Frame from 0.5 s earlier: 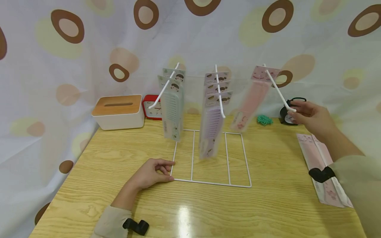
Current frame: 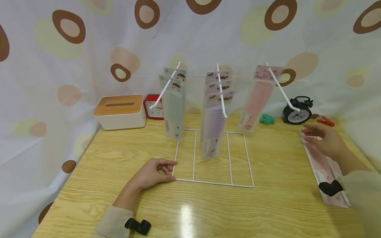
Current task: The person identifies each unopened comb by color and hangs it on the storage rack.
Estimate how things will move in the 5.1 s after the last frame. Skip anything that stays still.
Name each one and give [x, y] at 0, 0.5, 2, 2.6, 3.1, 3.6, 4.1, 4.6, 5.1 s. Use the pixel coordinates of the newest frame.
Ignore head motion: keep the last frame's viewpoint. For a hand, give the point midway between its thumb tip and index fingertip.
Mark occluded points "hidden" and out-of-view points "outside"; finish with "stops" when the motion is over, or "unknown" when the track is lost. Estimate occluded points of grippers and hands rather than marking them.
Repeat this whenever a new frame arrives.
pink comb in clear packaging: [321, 168] [317, 171] [299, 152] [280, 145] [268, 135] [262, 114] stops
right hand: [301, 131] [296, 139] [318, 129] [303, 108] [295, 98] [294, 90] [309, 111] [315, 137] [323, 144]

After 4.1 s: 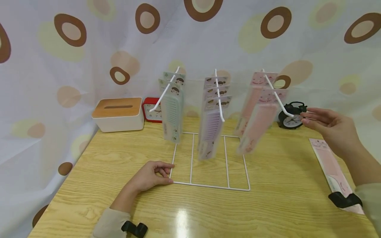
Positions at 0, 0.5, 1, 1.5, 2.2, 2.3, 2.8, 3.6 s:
pink comb in clear packaging: [333, 174] [333, 174] [333, 174] [326, 176] [307, 170] [303, 169] hidden hidden
right hand: [304, 116] [310, 141] [316, 147] [312, 148] [306, 133] [304, 133] [309, 133] unknown

